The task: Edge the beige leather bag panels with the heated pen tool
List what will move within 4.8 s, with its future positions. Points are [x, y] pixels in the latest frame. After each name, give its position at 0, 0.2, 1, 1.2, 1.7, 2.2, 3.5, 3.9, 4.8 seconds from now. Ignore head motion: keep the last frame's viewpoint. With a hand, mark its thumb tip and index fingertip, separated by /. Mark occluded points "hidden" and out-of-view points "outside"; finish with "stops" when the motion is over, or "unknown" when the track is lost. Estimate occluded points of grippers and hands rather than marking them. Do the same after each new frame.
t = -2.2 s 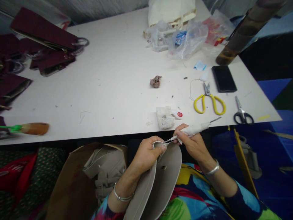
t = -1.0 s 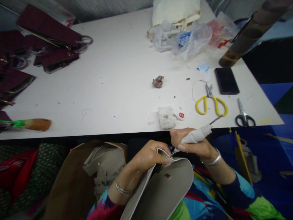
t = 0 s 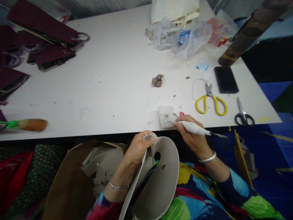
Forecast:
beige leather bag: [154, 178] [153, 179] [154, 181] [155, 182] [152, 189] [154, 215] outside [128, 208] [136, 187]
white heated pen tool: [195, 128] [192, 132] [187, 131] [184, 128] [186, 169] [170, 169] [179, 207] [172, 197] [170, 172]
left hand: [159, 138]/[155, 139] [159, 139]/[155, 139] [160, 141]/[156, 141] [161, 141]/[157, 141] [157, 142]/[152, 142] [151, 155]/[150, 156] outside/[79, 217] outside outside
right hand: [175, 123]/[175, 124] [173, 126]/[175, 126] [168, 133]/[168, 136] [167, 131]/[167, 135] [166, 160]/[161, 157] [150, 167]/[155, 159] [155, 193]/[161, 192] [152, 184]/[156, 183] [161, 164]/[159, 166]

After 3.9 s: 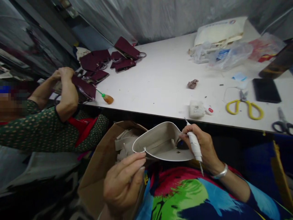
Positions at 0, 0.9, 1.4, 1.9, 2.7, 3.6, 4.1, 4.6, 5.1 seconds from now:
beige leather bag: [163, 144] [165, 143] hidden hidden [162, 159] [163, 159] [165, 152] [153, 143] [178, 146]
white heated pen tool: [195, 145] [193, 140] [212, 147] [223, 157] [188, 139] [187, 139] [199, 141] [236, 129] [229, 118]
left hand: [142, 165]/[144, 157] [164, 162]/[166, 163] unknown
right hand: [181, 135]/[184, 136] [187, 133]/[185, 134] [191, 131]/[193, 133] [194, 148]/[195, 134] [177, 131]/[175, 129] [176, 128]/[179, 129] [185, 128]/[184, 126] [216, 118]/[216, 121] [211, 110]/[211, 112]

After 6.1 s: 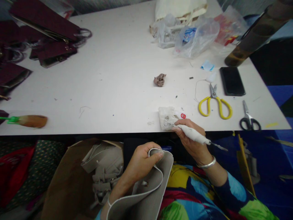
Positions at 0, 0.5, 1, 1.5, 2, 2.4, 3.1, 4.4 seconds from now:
beige leather bag: [144, 191] [144, 198] [146, 200] [147, 191] [135, 191] [134, 191] [132, 197] [134, 217]
white heated pen tool: [194, 134] [196, 143] [193, 143] [201, 152] [203, 139] [190, 136] [182, 142] [182, 168]
left hand: [161, 154]/[161, 155] [161, 156]/[162, 155] [165, 159]/[163, 159] [165, 155]/[160, 156] [150, 151]/[147, 151] [149, 151]/[146, 151] [151, 154]/[148, 153] [152, 160]/[149, 159]
right hand: [174, 127]/[175, 126] [176, 143]/[174, 147] [172, 145]/[173, 151] [179, 146]/[176, 151] [180, 129]/[180, 130] [172, 128]/[174, 128] [162, 145]/[162, 148] [164, 158]/[161, 155]

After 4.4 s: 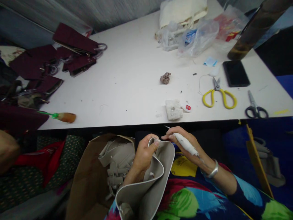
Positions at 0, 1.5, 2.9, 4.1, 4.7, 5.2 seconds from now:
beige leather bag: [147, 182] [149, 180] [140, 154] [136, 156] stops
white heated pen tool: [185, 144] [197, 162] [197, 124] [194, 124] stops
left hand: [161, 142]/[158, 142] [157, 158]/[154, 159] [145, 133]/[144, 136] [142, 134]/[142, 137] stops
right hand: [170, 136]/[167, 136] [177, 149]/[177, 145] [187, 118]/[186, 114] [186, 115]/[183, 114] stops

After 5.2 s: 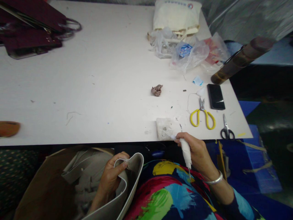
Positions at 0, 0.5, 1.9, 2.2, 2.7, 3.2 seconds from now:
beige leather bag: [122, 193] [122, 192] [125, 192] [123, 202] [122, 211] outside
white heated pen tool: [186, 153] [186, 153] [185, 130] [183, 130] [204, 154] [209, 187]
left hand: [128, 162]/[127, 162] [129, 161]/[127, 162] [131, 162]/[129, 162] [135, 161]/[132, 161] [132, 166]/[127, 162] [136, 184]/[131, 175]
right hand: [179, 142]/[176, 141] [180, 142]/[176, 141] [177, 123]/[174, 121] [179, 123]/[175, 118] [189, 138]/[188, 135] [190, 169]/[191, 164]

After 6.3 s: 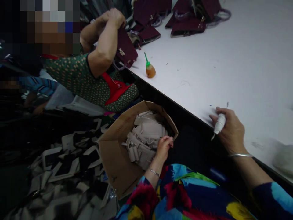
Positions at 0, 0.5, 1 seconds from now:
white heated pen tool: [220, 123] [212, 123] [211, 124]
left hand: [174, 136]/[172, 141] [158, 139]/[155, 138] [154, 139]/[151, 139]
right hand: [211, 114]/[217, 110] [204, 115]/[210, 115] [204, 116]/[209, 115]

